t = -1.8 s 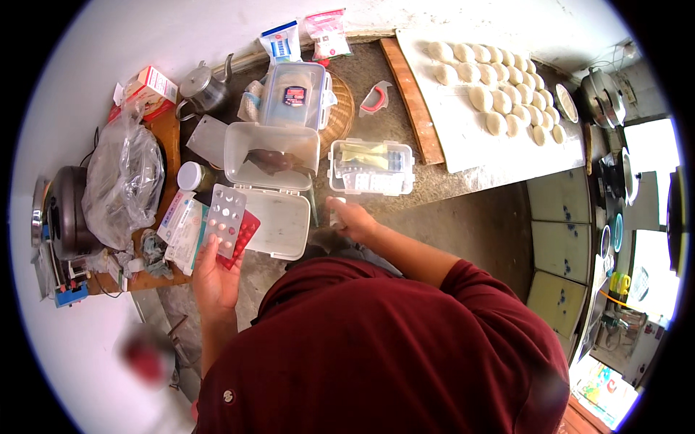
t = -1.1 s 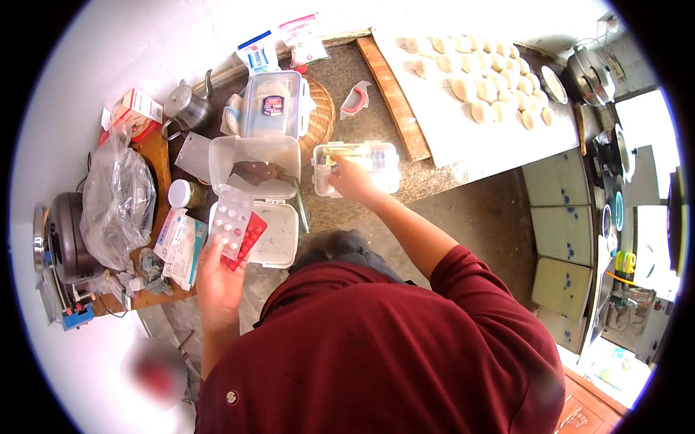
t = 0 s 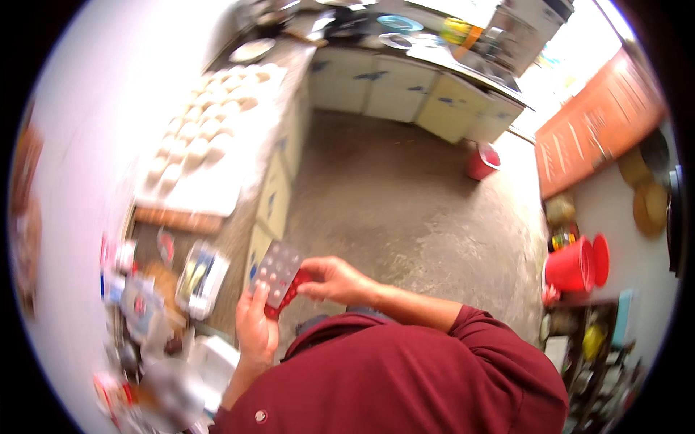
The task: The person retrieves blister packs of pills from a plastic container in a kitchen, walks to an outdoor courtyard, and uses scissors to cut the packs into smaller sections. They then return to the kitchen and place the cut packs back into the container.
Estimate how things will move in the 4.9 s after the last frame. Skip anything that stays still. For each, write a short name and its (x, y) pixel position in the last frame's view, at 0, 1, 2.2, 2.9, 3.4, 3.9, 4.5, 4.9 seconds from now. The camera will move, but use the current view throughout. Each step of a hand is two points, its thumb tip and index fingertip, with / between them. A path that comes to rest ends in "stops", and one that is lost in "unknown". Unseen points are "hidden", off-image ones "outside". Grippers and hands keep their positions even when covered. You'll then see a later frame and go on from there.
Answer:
silver blister pack with round white pills: (277, 272) (538, 179) (575, 121) (551, 80) (533, 60) (494, 34) (465, 56) (432, 20)
red blister pack: (289, 293) (521, 175) (571, 130) (567, 109) (536, 62) (493, 29) (447, 3) (433, 18)
left hand: (260, 287)/(265, 272) (533, 171)/(533, 173) (572, 117)/(572, 118) (550, 78)/(550, 80) (532, 59)/(532, 60) (493, 34)/(493, 36) (463, 54)/(464, 56) (433, 19)/(432, 21)
right hand: (300, 290)/(291, 280) (538, 172)/(535, 170) (579, 128)/(578, 129) (570, 107)/(570, 108) (540, 62)/(540, 62) (526, 87)/(527, 88) (450, 3)/(450, 4) (436, 15)/(435, 15)

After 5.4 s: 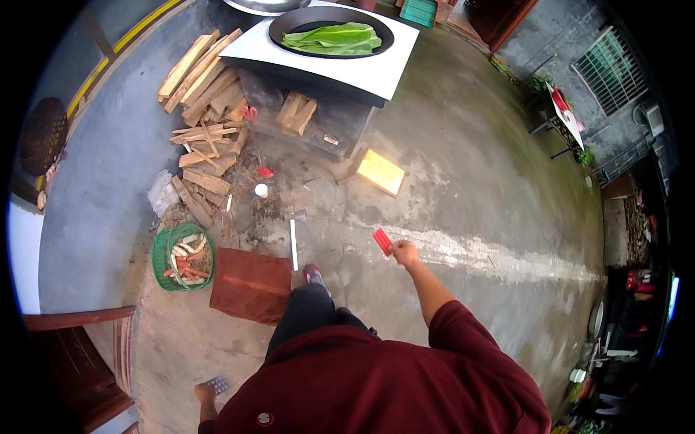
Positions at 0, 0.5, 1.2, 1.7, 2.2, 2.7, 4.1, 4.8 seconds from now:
silver blister pack with round white pills: (215, 386) (227, 261) (256, 251) (298, 299) hidden hidden (231, 260) hidden
red blister pack: (383, 242) (298, 156) (285, 137) (270, 157) (285, 179) (267, 185) hidden hidden
left hand: (212, 384)/(211, 387) (219, 269)/(219, 271) (249, 258)/(252, 260) (290, 304)/(294, 309) (337, 336)/(338, 340) (315, 308)/(319, 311) (229, 223)/(230, 223) (286, 187)/(285, 183)
right hand: (390, 248)/(392, 250) (301, 159)/(302, 159) (297, 130)/(298, 130) (278, 172)/(278, 174) (291, 178)/(290, 174) (276, 187)/(276, 186) (421, 213)/(422, 219) (437, 247)/(434, 249)

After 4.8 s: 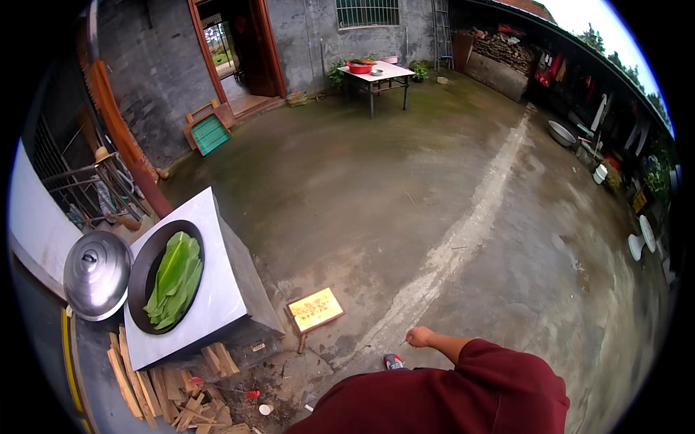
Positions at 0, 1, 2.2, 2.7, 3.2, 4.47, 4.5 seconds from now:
silver blister pack with round white pills: hidden (327, 197) (283, 118) (283, 100) (276, 90) (299, 66) (300, 66)
left hand: (272, 432)/(268, 430) (322, 196)/(321, 197) (282, 118)/(281, 119) (282, 101)/(281, 100) (275, 90)/(274, 89) (299, 66)/(299, 66) (299, 66)/(300, 66)
right hand: (408, 340)/(408, 341) (473, 232)/(471, 233) (353, 123)/(355, 125) (376, 135)/(377, 136) (336, 93)/(337, 95) (351, 76)/(355, 74) (352, 75)/(355, 73)

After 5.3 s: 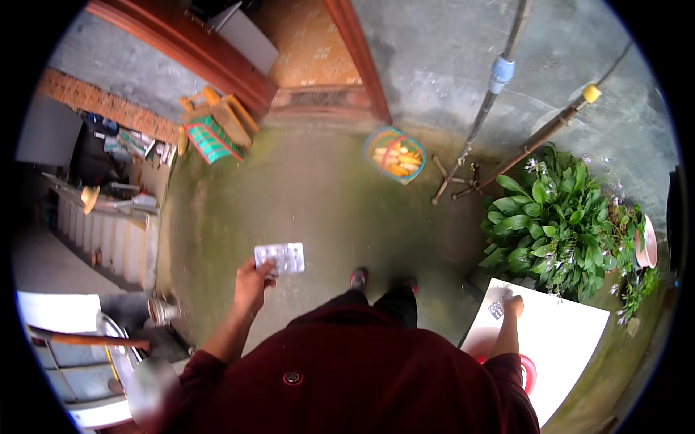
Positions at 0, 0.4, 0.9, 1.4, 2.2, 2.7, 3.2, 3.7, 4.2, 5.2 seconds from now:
silver blister pack with round white pills: (279, 258) (277, 197) (258, 115) (236, 71) (218, 81) (205, 91) (194, 100) (183, 110) (128, 140) (131, 278)
crinkled silver foil blister pack: (497, 309) (419, 232) (252, 136) (224, 88) (209, 91) hidden hidden hidden (150, 125) (139, 271)
gray-handled scissors: hidden hidden hidden hidden (203, 18) (203, 18) (209, 13) (235, 18) (166, 71) (104, 250)
left hand: (272, 259)/(274, 260) (261, 204)/(269, 203) (246, 123)/(254, 120) (226, 77)/(228, 78) (212, 85)/(213, 86) (224, 78)/(227, 81) (224, 70)/(227, 75) (185, 111)/(190, 110) (136, 137)/(137, 131) (134, 278)/(135, 276)
right hand: (507, 301)/(512, 299) (429, 229)/(430, 226) (249, 135)/(254, 130) (239, 68)/(241, 67) (244, 29)/(244, 30) (213, 42)/(211, 41) (219, 37)/(219, 36) (256, 31)/(254, 30) (209, 74)/(199, 85) (135, 246)/(141, 259)

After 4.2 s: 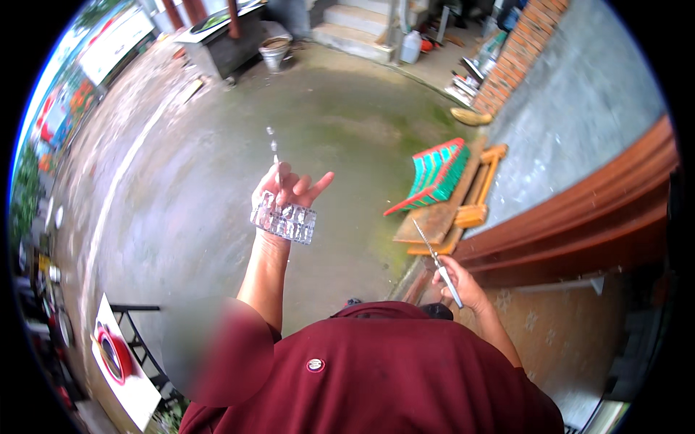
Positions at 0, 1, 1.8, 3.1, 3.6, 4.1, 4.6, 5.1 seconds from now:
silver blister pack with round white pills: (273, 149) (156, 134) (119, 112) (119, 70) (125, 58) (130, 50) (128, 47) (130, 44)
crinkled silver foil blister pack: (285, 219) (146, 165) (112, 128) (113, 80) (119, 66) (122, 58) (124, 55) (126, 52)
gray-handled scissors: (440, 266) (150, 108) (115, 97) (115, 62) (125, 51) (126, 46) (122, 44) (123, 41)
left hand: (279, 167)/(281, 178) (151, 143)/(153, 145) (116, 116)/(119, 116) (117, 73)/(118, 73) (123, 61)/(124, 61) (127, 53)/(129, 52) (127, 49)/(128, 49) (129, 47)/(130, 46)
right hand: (440, 291)/(438, 258) (184, 136)/(184, 136) (133, 110)/(135, 113) (128, 71)/(130, 71) (134, 60)/(135, 61) (135, 55)/(137, 54) (131, 53)/(135, 52) (133, 49)/(136, 49)

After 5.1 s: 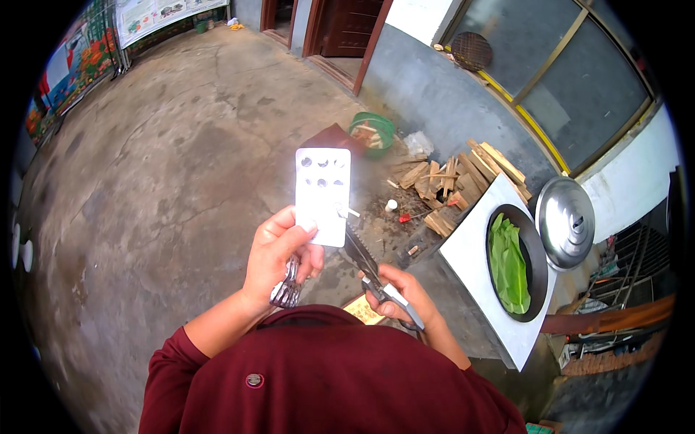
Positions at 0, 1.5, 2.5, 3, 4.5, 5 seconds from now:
silver blister pack with round white pills: (323, 196) (357, 204) (338, 212) (336, 225) (341, 231) (318, 201)
crinkled silver foil blister pack: (287, 285) (295, 250) (286, 248) (283, 250) (285, 253) (269, 243)
gray-handled scissors: (378, 284) (400, 271) (388, 275) (376, 277) (368, 278) (375, 280)
left hand: (308, 222)/(321, 222) (337, 220)/(344, 229) (322, 223)/(334, 225) (319, 227)/(329, 233) (320, 239)/(335, 244) (299, 216)/(316, 215)
right hand: (375, 311)/(361, 276) (402, 299)/(389, 275) (387, 297)/(380, 275) (368, 299)/(368, 269) (359, 297)/(355, 278) (375, 306)/(365, 285)

